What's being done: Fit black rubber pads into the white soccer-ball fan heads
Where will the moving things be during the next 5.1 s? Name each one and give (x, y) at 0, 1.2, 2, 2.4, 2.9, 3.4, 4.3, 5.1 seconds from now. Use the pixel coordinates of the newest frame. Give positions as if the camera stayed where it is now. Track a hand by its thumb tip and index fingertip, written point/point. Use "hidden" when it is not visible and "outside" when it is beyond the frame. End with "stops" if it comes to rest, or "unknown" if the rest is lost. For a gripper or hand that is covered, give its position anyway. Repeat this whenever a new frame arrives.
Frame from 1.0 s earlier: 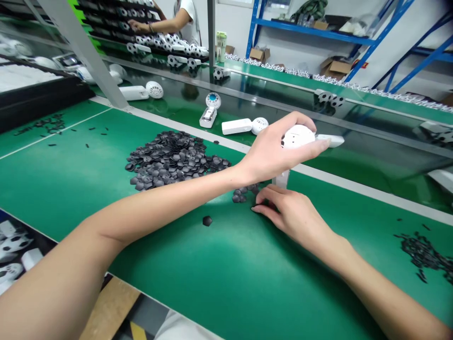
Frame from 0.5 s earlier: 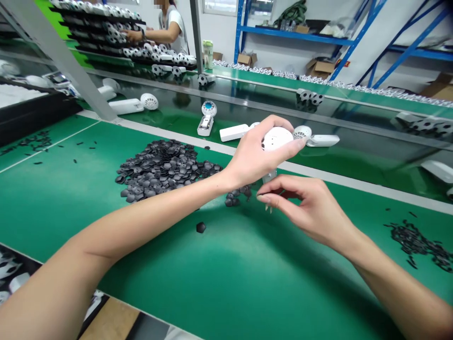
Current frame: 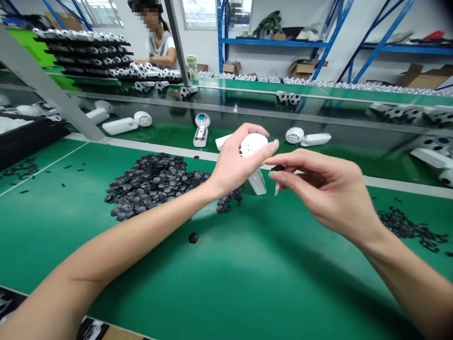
white soccer-ball handheld fan: (255, 159) (255, 159) (255, 160) (255, 161) (256, 166) (268, 176) (275, 183) (263, 184)
black pentagonal rubber pad: (277, 169) (286, 157) (279, 164) (285, 163) (294, 149) (279, 174) (281, 189) hidden
left hand: (280, 144)/(267, 142) (289, 147)/(267, 143) (282, 147)/(267, 144) (285, 148)/(268, 144) (268, 135)/(266, 151) (268, 151)/(279, 170) (280, 168)/(287, 182) (285, 180)/(283, 194)
right hand: (272, 175)/(263, 168) (286, 162)/(291, 164) (281, 164)/(284, 168) (285, 162)/(294, 168) (292, 147)/(297, 161) (269, 176)/(287, 188) (265, 201)/(295, 204) (279, 207)/(297, 188)

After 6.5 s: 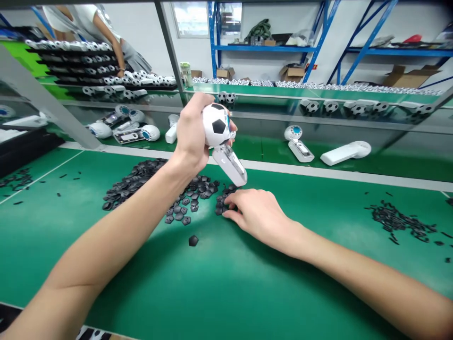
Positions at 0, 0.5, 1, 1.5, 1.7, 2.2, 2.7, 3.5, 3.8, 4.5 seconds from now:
white soccer-ball handheld fan: (222, 144) (217, 147) (246, 176) (254, 178) (256, 175) (254, 132) (264, 126) (271, 123) (271, 122) (266, 122)
black pentagonal rubber pad: (226, 208) (243, 209) (273, 214) (290, 164) (285, 172) (277, 175) (293, 177) (274, 169) (275, 167) (267, 163)
left hand: (209, 97)/(219, 114) (202, 107)/(205, 114) (243, 132)/(245, 146) (273, 134)/(246, 170) (274, 141)/(253, 173) (255, 134)/(254, 130) (275, 140)/(268, 134) (270, 146)/(280, 152) (268, 143)/(281, 151) (289, 163)/(273, 154)
right hand: (226, 211)/(227, 211) (244, 210)/(249, 215) (291, 217)/(280, 225) (299, 163)/(292, 170) (295, 167)/(287, 178) (280, 174)/(283, 181) (304, 175)/(302, 190) (272, 165)/(279, 176) (273, 166)/(281, 177) (279, 169)/(271, 174)

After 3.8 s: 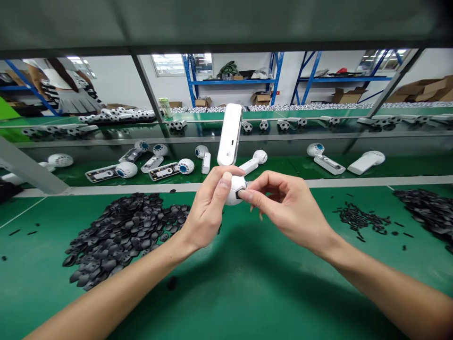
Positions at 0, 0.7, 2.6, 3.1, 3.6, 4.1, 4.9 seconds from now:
white soccer-ball handheld fan: (231, 156) (227, 156) (205, 149) (214, 144) (245, 158) (248, 159) (269, 184)
black pentagonal rubber pad: hidden hidden hidden (243, 190) (239, 195) (237, 197) hidden
left hand: (229, 174)/(245, 178) (250, 189)/(238, 182) (216, 156)/(219, 141) (231, 161)/(228, 162) (226, 184)/(233, 179) (229, 189)/(231, 183) (259, 202)/(242, 194)
right hand: (237, 193)/(247, 202) (241, 197)/(235, 201) (231, 223)/(227, 230) (239, 189)/(245, 195) (228, 195)/(249, 199) (228, 195)/(249, 202) (233, 218)/(233, 205)

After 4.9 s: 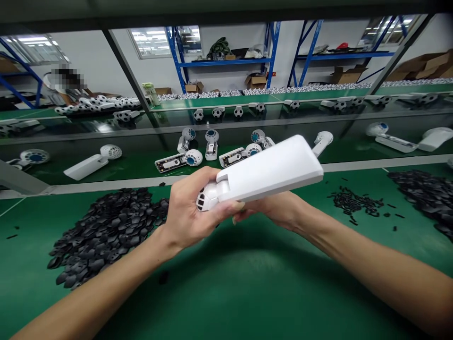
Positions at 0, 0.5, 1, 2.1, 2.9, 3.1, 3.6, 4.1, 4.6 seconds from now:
white soccer-ball handheld fan: (255, 176) (237, 132) hidden (304, 150) stops
white soccer-ball handheld fan: (241, 155) (241, 155) (258, 155) (177, 154) (213, 187) (224, 198) (222, 191) (222, 191) (216, 191)
black pentagonal rubber pad: hidden hidden hidden (197, 230) (223, 196) (231, 178) (226, 178) (226, 181) (218, 181)
left hand: (245, 196)/(229, 187) (229, 133)/(220, 155) (268, 154)/(259, 148) (168, 113)/(190, 133) (216, 146)/(218, 159) (233, 164)/(223, 165) (216, 157)/(220, 166) (214, 158)/(219, 164) (234, 177)/(215, 165)
right hand: (218, 214)/(221, 199) (222, 184)/(230, 181) (234, 194)/(235, 200) (198, 231)/(197, 228) (222, 199)/(231, 203) (224, 178)/(243, 182) (221, 178)/(236, 186) (224, 178)/(234, 188) (222, 185)/(223, 193)

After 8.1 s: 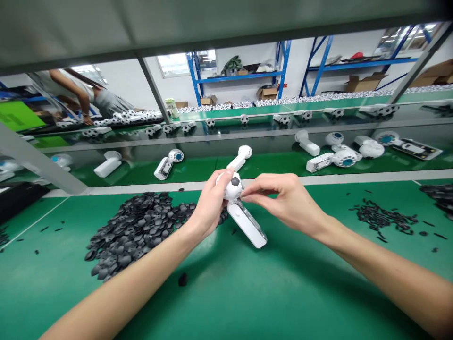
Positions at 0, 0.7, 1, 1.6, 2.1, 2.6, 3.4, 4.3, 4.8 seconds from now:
white soccer-ball handheld fan: (241, 208) (239, 208) (239, 208) (239, 207) (239, 207) (239, 208) (240, 212) (241, 214) (247, 226)
black pentagonal rubber pad: (241, 197) (240, 196) (242, 191) (245, 188) (244, 189) (243, 191) (247, 183) (248, 183) (238, 199)
right hand: (245, 197)/(239, 200) (245, 199)/(243, 201) (247, 191)/(237, 192) (248, 191)/(246, 192) (248, 190)/(240, 188) (245, 193)/(247, 198) (246, 186)/(254, 192) (248, 185)/(256, 192) (238, 199)/(245, 206)

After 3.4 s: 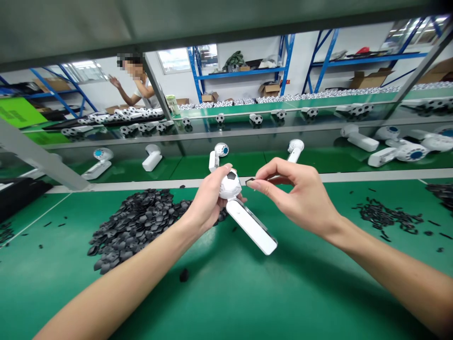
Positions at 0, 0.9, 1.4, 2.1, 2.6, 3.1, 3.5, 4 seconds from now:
white soccer-ball handheld fan: (242, 210) (243, 211) (249, 223) (246, 226) (246, 220) (240, 192) (229, 185) (230, 189)
black pentagonal rubber pad: (231, 176) (232, 176) (235, 179) (243, 182) (245, 180) (244, 163) hidden hidden
black pentagonal rubber pad: (250, 180) (251, 180) (240, 197) (242, 204) (244, 201) hidden hidden hidden
black pentagonal rubber pad: (184, 275) (184, 275) (184, 275) (184, 275) (184, 275) (184, 275) (189, 280) (208, 292)
left hand: (233, 164)/(235, 175) (233, 165)/(235, 175) (237, 169)/(237, 184) (244, 167)/(240, 184) (245, 161)/(243, 183) (246, 146)/(240, 165) (247, 163)/(238, 167) (250, 169)/(240, 170)
right hand: (249, 183)/(256, 189) (251, 182)/(259, 189) (240, 197)/(247, 203) (232, 210)/(257, 199) (230, 202)/(263, 194) (228, 218)/(240, 217) (194, 276)/(192, 276) (243, 295)/(209, 318)

